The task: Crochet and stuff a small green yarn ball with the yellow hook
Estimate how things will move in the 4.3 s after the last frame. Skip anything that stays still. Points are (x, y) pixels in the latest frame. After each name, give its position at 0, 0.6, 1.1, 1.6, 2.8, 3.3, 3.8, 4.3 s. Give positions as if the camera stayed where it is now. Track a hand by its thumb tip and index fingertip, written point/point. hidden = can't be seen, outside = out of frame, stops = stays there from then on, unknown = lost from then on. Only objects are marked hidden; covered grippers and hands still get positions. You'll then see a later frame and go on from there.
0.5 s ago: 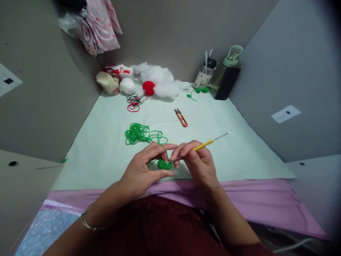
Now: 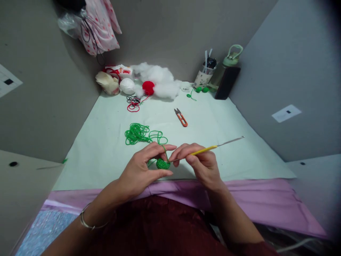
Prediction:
small green crocheted ball: (163, 164) (164, 155) (169, 159) (166, 161) (167, 163) (165, 165) stops
yellow crochet hook: (203, 151) (194, 195) (183, 194) (214, 185) (204, 174) (206, 150) (201, 153) (202, 149)
left hand: (174, 172)/(176, 149) (161, 154)/(166, 144) (170, 157)/(171, 140) (170, 165)/(171, 140) (166, 161)/(170, 144) (165, 162)/(172, 150) (176, 171)/(173, 143) (173, 170)/(174, 146)
right hand: (186, 156)/(177, 160) (176, 171)/(167, 166) (173, 172)/(162, 174) (186, 172)/(179, 166) (178, 163)/(171, 160) (194, 152)/(188, 155) (185, 155)/(179, 155) (189, 153)/(182, 157)

